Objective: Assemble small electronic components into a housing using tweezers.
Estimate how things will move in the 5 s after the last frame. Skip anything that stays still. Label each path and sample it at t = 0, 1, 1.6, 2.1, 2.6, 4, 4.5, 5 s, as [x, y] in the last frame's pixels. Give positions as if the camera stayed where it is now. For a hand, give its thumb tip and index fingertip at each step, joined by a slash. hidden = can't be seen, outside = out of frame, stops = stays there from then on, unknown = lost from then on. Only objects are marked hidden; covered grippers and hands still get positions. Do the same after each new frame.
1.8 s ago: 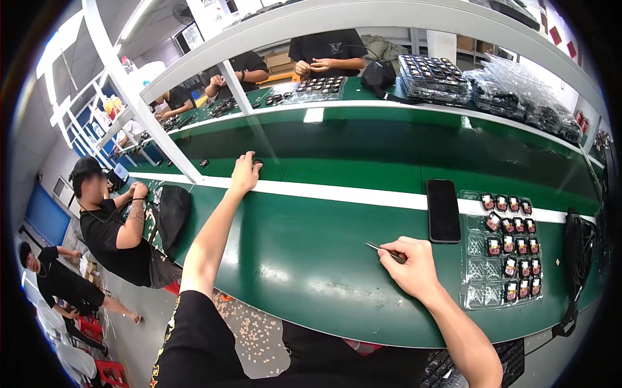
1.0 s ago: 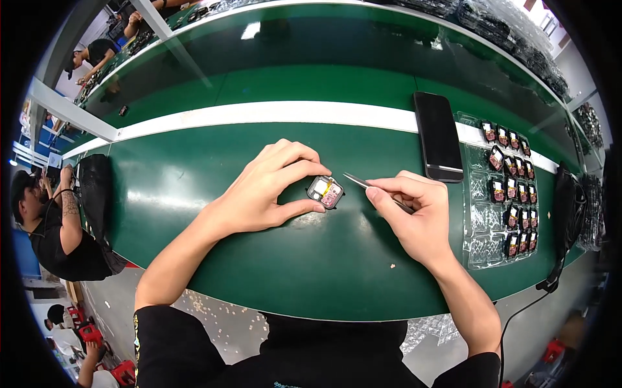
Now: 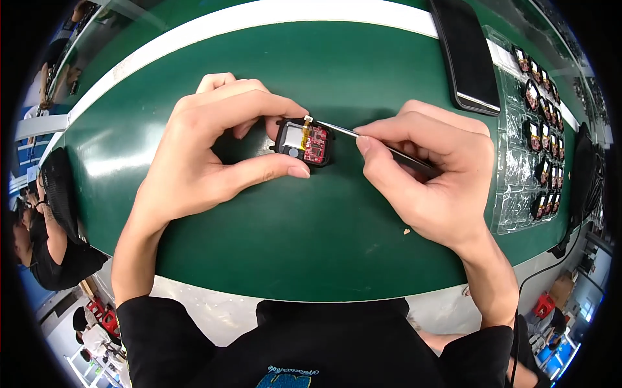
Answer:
metal tweezers: [374, 145] [364, 139] [365, 147] [363, 146] [361, 147] [363, 149] [358, 160] [371, 149]
black watch housing with red circuit board: [304, 142] [304, 139] [295, 149] [294, 149] [294, 150] [292, 151] [292, 149] [295, 147]
left hand: [291, 183]/[294, 120] [285, 176]/[289, 110] [285, 197]/[292, 117] [281, 190]/[290, 116] [284, 187]/[290, 119] [286, 188]/[289, 127] [283, 188]/[287, 125] [275, 178]/[294, 118]
right hand: [371, 144]/[368, 139] [363, 142]/[352, 126] [362, 151]/[352, 138] [362, 152]/[351, 139] [357, 152]/[349, 140] [358, 151]/[348, 141] [354, 155]/[342, 147] [364, 145]/[355, 135]

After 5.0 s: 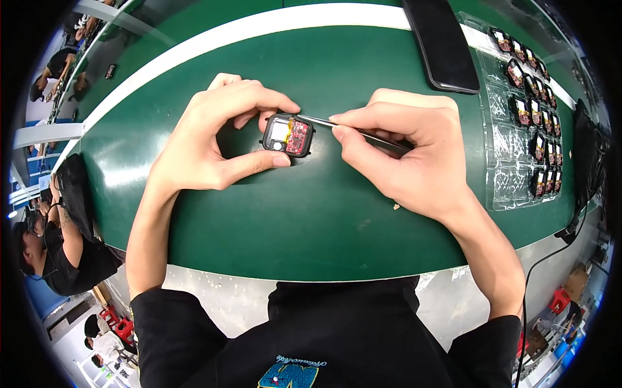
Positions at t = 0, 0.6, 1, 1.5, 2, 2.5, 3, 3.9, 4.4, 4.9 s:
metal tweezers: [355, 132] [334, 104] [330, 124] [359, 119] [359, 124] [357, 105] [351, 128] [346, 138] stops
black watch housing with red circuit board: [289, 136] [214, 44] [529, 146] [526, 151] stops
black watch housing with red circuit board: [111, 71] [111, 71] [111, 71] [111, 71] [122, 53] [246, 127] [273, 126] [283, 141] [281, 138] [275, 144]
left hand: [275, 167]/[288, 112] [208, 62]/[220, 33] [517, 158]/[532, 131] [443, 41]/[453, 23] [145, 46]/[131, 48] [281, 143]/[305, 77] [282, 155]/[290, 105] [281, 175]/[291, 115] [278, 170]/[285, 118] [271, 181]/[282, 123]
right hand: [348, 129]/[339, 120] [333, 108]/[327, 103] [325, 132]/[323, 120] [349, 122]/[343, 113] [350, 124]/[348, 111] [354, 109]/[350, 99] [349, 128]/[345, 119] [341, 137]/[333, 129] [342, 141]/[328, 122] [340, 142]/[328, 129]

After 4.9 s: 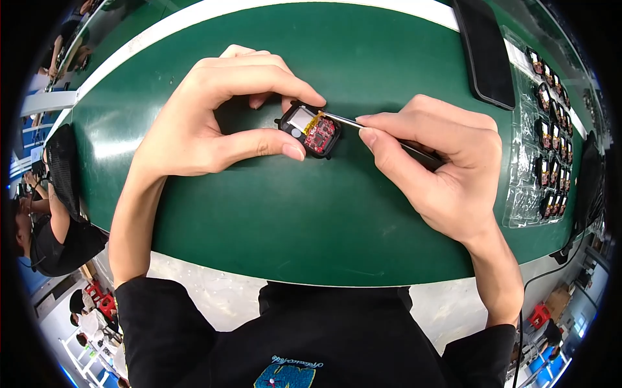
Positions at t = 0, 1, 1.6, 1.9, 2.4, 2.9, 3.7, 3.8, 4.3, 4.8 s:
metal tweezers: [381, 133] [376, 138] [378, 140] [376, 138] [378, 98] [374, 105] [367, 115] [388, 111] [401, 105] [407, 109]
black watch housing with red circuit board: [310, 129] [312, 132] [314, 134] [310, 130] [247, 52] [548, 222] [537, 205] stops
black watch housing with red circuit board: [50, 79] [50, 79] [50, 79] [50, 79] [50, 79] [50, 79] [50, 79] [100, 42] [97, 7] [340, 92]
left hand: [291, 170]/[311, 104] [294, 167]/[308, 107] [293, 168]/[307, 107] [288, 165]/[310, 103] [237, 78]/[240, 39] [525, 222]/[546, 198] outside [126, 32]/[109, 36] [165, 1]/outside [314, 131]/[344, 59]
right hand: [377, 136]/[367, 119] [375, 138]/[367, 128] [376, 141]/[370, 132] [375, 138]/[368, 128] [380, 102]/[377, 99] [355, 118]/[348, 108] [373, 119]/[370, 110] [381, 115]/[380, 104] [396, 106]/[396, 98] [398, 109]/[393, 93]

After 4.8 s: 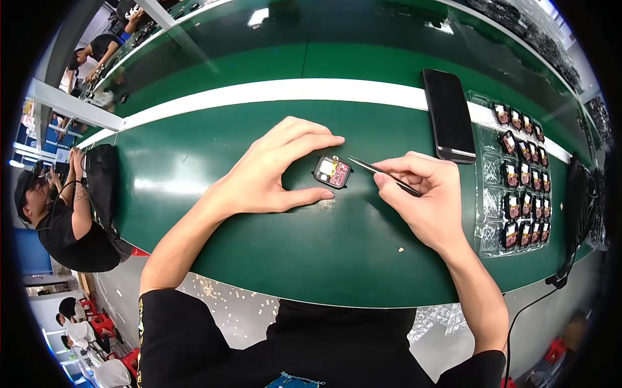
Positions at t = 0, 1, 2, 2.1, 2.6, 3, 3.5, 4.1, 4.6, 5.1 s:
metal tweezers: [385, 176] [372, 186] [367, 186] [368, 188] [365, 191] [365, 196] [382, 167] [355, 175] [375, 179] [378, 173]
black watch housing with red circuit board: [332, 172] [329, 183] [321, 184] [319, 186] [318, 188] [319, 189] [316, 181] [480, 117] [484, 107] [484, 107]
black watch housing with red circuit board: [123, 98] [123, 98] [123, 98] [123, 98] [123, 98] [123, 98] [123, 98] [123, 98] [123, 98] [150, 83]
left hand: [322, 193]/[342, 144] [316, 211]/[329, 165] [306, 206]/[318, 162] [302, 216]/[317, 166] [306, 216]/[318, 170] [306, 214]/[315, 173] [302, 202]/[314, 163] [469, 125]/[477, 103] [401, 70]/[409, 54] [166, 77]/[152, 74]
right hand: [378, 176]/[375, 166] [368, 185]/[362, 178] [368, 186]/[360, 176] [369, 190]/[360, 181] [364, 192]/[357, 184] [364, 195]/[357, 187] [376, 166]/[376, 159] [359, 181]/[360, 179] [372, 181]/[369, 175] [375, 174]/[375, 166]

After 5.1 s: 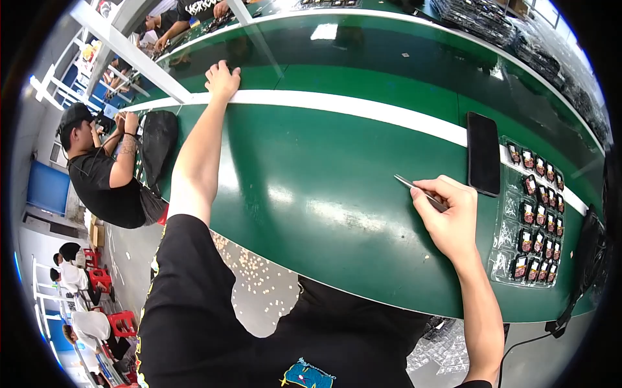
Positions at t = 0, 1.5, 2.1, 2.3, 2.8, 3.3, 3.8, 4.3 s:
metal tweezers: [420, 191] [426, 182] [412, 198] [412, 196] [410, 198] [412, 196] [410, 198] [410, 201]
black watch housing with red circuit board: [225, 68] [381, 158] [379, 185] [379, 185] [381, 181] [377, 183] stops
left hand: [240, 67]/[226, 60] [363, 178]/[379, 149] [362, 206]/[381, 174] [361, 206]/[382, 174] [363, 203]/[380, 172] [358, 205]/[379, 172] [360, 204]/[378, 175] [359, 205]/[376, 178]
right hand: [417, 191]/[418, 185] [427, 184]/[425, 179] [410, 198]/[407, 192] [410, 198]/[407, 191] [410, 197]/[407, 185] [410, 198]/[405, 188] stops

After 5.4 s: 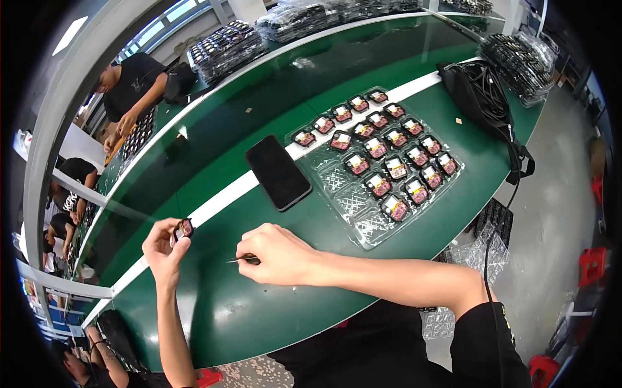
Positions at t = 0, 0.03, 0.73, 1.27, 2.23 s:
metal tweezers: [244, 259] [244, 261] [232, 263] [304, 143] [315, 144]
black watch housing with red circuit board: [182, 231] [187, 225] [329, 157] hidden hidden
left hand: [188, 238]/[180, 223] [198, 233]/[189, 216] [295, 173]/[313, 150] unknown
right hand: [247, 262]/[251, 261] [248, 264]/[252, 262] [246, 260]/[249, 256] [291, 163]/[308, 155] [300, 177]/[323, 154]

